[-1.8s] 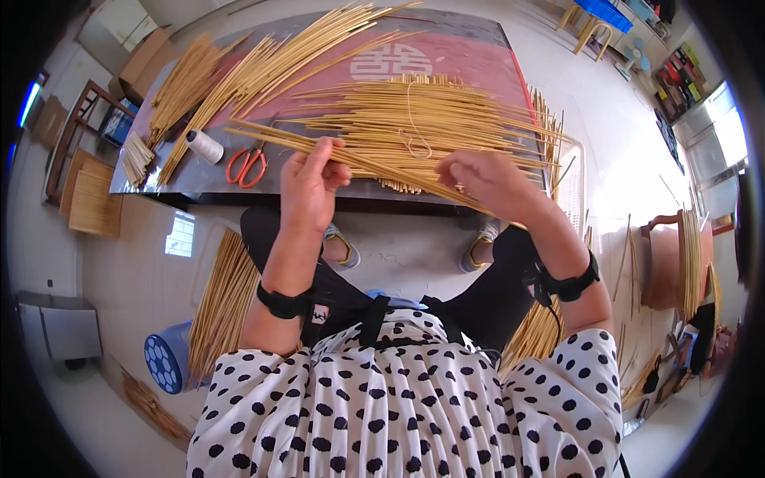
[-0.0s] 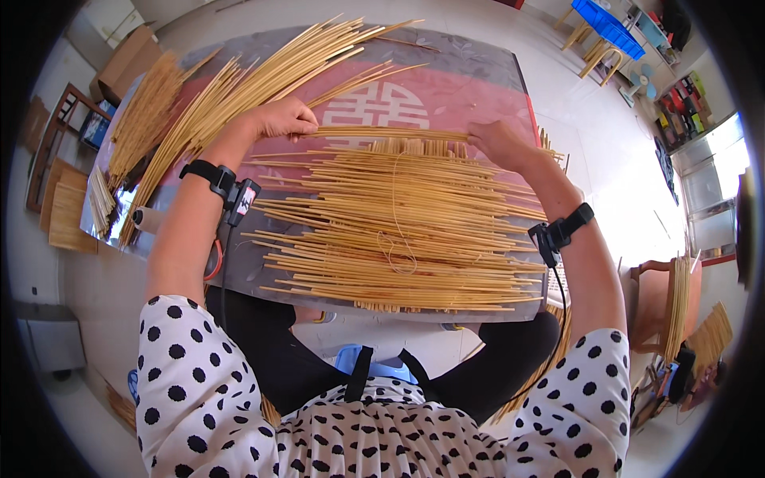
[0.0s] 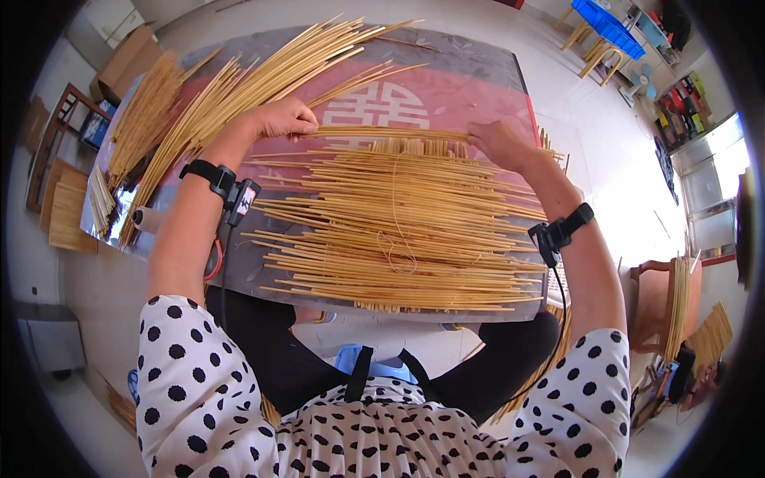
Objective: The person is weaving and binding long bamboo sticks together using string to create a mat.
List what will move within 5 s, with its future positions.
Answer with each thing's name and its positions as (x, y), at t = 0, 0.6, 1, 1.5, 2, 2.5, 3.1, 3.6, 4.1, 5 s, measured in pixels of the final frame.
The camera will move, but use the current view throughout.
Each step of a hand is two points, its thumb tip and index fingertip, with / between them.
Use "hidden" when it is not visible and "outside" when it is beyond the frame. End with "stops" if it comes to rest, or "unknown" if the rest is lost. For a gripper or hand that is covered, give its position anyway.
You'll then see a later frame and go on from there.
small bunch of long bamboo sticks: (392, 133) (396, 132) (407, 138) (414, 145) (423, 143) (435, 147) (450, 154) (463, 157) (456, 155) (453, 150)
left hand: (316, 131)/(312, 137) (321, 130)/(318, 135) (309, 136)/(309, 141) (311, 140)/(310, 144) (323, 137)/(320, 140) (340, 142)/(337, 142) (347, 145)/(344, 144) (346, 147)/(341, 145) (352, 146)/(350, 143) (357, 146)/(356, 145)
right hand: (471, 140)/(473, 140) (473, 141)/(478, 145) (502, 150)/(502, 154) (506, 157)/(513, 165) (519, 157)/(524, 161) (531, 161)/(538, 167) (538, 169)/(546, 174) (560, 163)/(560, 161) (546, 152)/(547, 149) (431, 142)/(432, 138)

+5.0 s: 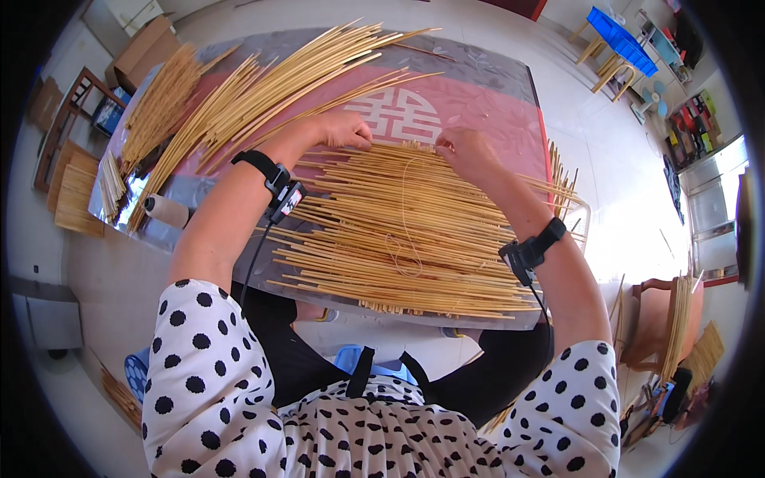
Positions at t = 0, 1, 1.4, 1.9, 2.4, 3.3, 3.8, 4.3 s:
small bunch of long bamboo sticks: (460, 157) (478, 167) (474, 164) (496, 112) (547, 210) (480, 281) (464, 307) (457, 282)
left hand: (367, 149)/(366, 147) (358, 148)/(356, 145) (363, 148)/(363, 144) (357, 127)/(356, 127) (358, 278)/(363, 276) (240, 332)/(255, 307) (337, 379)/(326, 380) (312, 350)/(317, 324)
right hand: (440, 148)/(441, 145) (460, 202)/(462, 189) (466, 189)/(468, 179) (478, 188)/(479, 175) (496, 235)/(481, 229) (395, 336)/(394, 328) (377, 336)/(365, 325) (392, 333)/(380, 320)

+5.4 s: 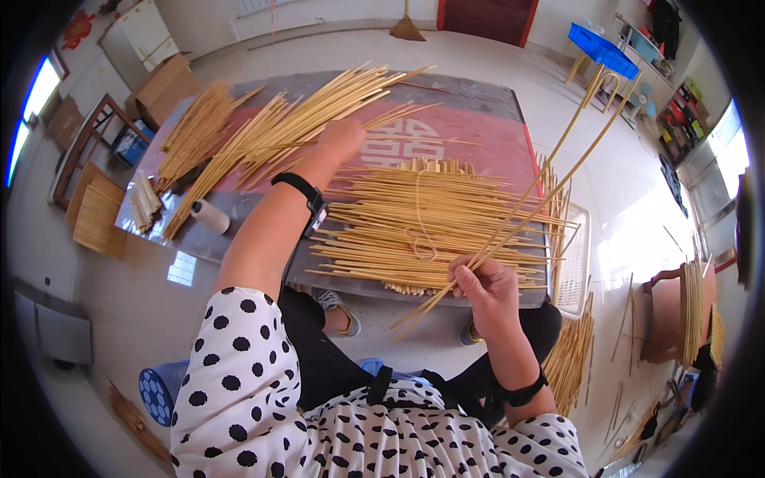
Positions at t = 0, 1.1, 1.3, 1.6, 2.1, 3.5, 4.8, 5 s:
small bunch of long bamboo sticks: (526, 209) (472, 243) (438, 263) (459, 259) (476, 248) (428, 257) (438, 154) (435, 158)
single thin bamboo stick: (305, 143) (412, 139) stops
left hand: (352, 139)/(352, 138) (226, 203)/(237, 200) (376, 280)/(372, 264) (381, 364)/(382, 347) (373, 321)/(380, 314) (347, 285)/(351, 265) (358, 150)/(362, 147) (363, 156)/(364, 152)
right hand: (457, 268)/(450, 266) (414, 275)/(400, 270) (412, 275)/(397, 268) (453, 257)/(443, 255) (429, 277)/(420, 273) (546, 221)/(539, 218) (499, 163)/(497, 160) (499, 167)/(498, 164)

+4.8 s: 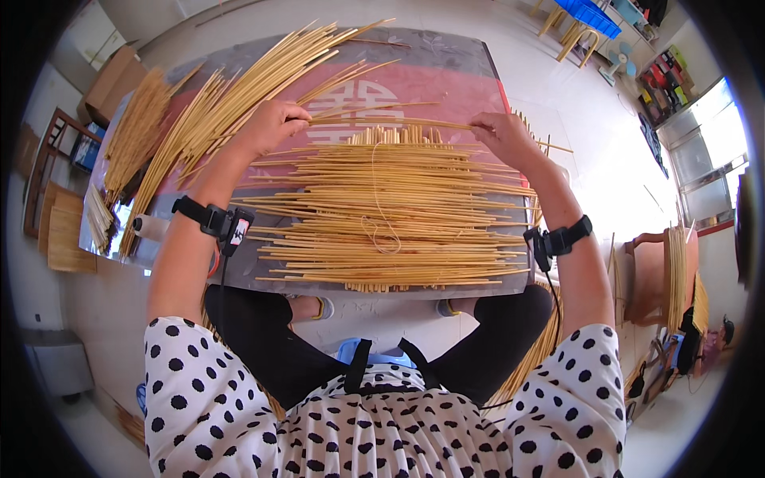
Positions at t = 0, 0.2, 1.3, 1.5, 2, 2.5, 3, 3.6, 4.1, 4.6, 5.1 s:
small bunch of long bamboo sticks: (400, 121) (397, 124) (399, 141) (399, 139) (401, 139) (406, 140) (393, 125) (410, 112) (446, 135) (461, 156) (455, 164)
left hand: (304, 125)/(308, 120) (311, 130)/(313, 125) (314, 142)/(313, 143) (317, 140)/(314, 140) (318, 143)/(316, 142) (324, 141)/(323, 140) (321, 126)/(321, 122) (321, 94)/(321, 78) (367, 216)/(359, 212) (368, 222)/(358, 223) (362, 234)/(351, 232)
right hand: (475, 129)/(472, 124) (475, 131)/(473, 127) (483, 143)/(477, 140) (483, 145)/(479, 142) (485, 145)/(482, 141) (488, 147)/(488, 145) (425, 111)/(421, 106) (430, 119)/(428, 120) (467, 153)/(461, 160) (474, 173)/(464, 178) (474, 178)/(463, 184)

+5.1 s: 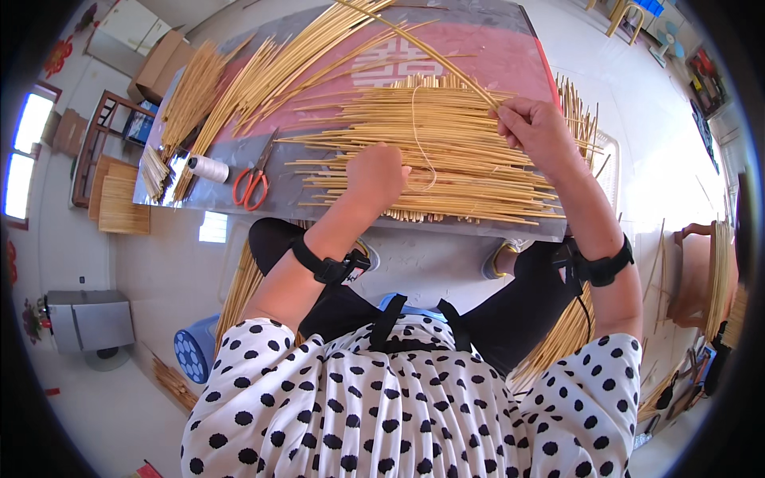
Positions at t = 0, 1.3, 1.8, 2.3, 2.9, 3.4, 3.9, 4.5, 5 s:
small bunch of long bamboo sticks: (484, 96) (447, 109) hidden hidden (452, 119) (454, 120) (457, 123) (443, 142) (441, 118)
white string with needle: (422, 149) (425, 142) (426, 143) (427, 142) (429, 144) (429, 142) (426, 141) (436, 177) (427, 150)
left hand: (402, 170)/(392, 169) (437, 183)/(441, 159) (439, 186)/(446, 160) (436, 182)/(445, 155) (436, 183)/(445, 157) (438, 184)/(447, 158) (441, 181)/(450, 155) (449, 163)/(440, 162) (396, 137)/(383, 136)
right hand: (503, 108)/(494, 117) (481, 140)/(469, 146) unknown

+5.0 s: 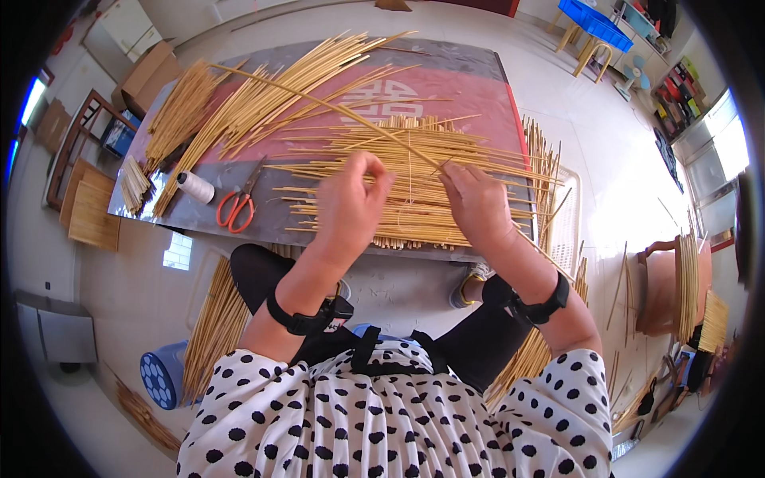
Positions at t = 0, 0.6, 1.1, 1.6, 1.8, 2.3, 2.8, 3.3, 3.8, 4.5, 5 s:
small bunch of long bamboo sticks: (424, 158) (428, 107) (410, 100) (414, 104) (412, 101) (412, 98) (410, 118) (411, 122) (413, 133) stops
white string with needle: (410, 185) (404, 146) (408, 102) (407, 118) (409, 109) (406, 95) (401, 98) (400, 99) (402, 103) (412, 98) (413, 95)
left hand: (386, 173)/(376, 171) (425, 104)/(419, 101) (420, 47)/(413, 50) (397, 60)/(398, 64) (405, 94)/(407, 97) (398, 76)/(397, 76) (387, 61)/(385, 61) (383, 63)/(382, 63) (389, 63)/(387, 63) (410, 60)/(412, 61) (411, 56)/(412, 56)
right hand: (442, 181)/(442, 168) (432, 116)/(436, 106) (420, 104)/(422, 99) (419, 112)/(420, 107) (418, 106)/(418, 100) (416, 102)/(420, 99) (412, 119)/(416, 118) (415, 124)/(419, 123) (427, 136)/(420, 136) (422, 128)/(416, 123) (421, 132)/(420, 131)

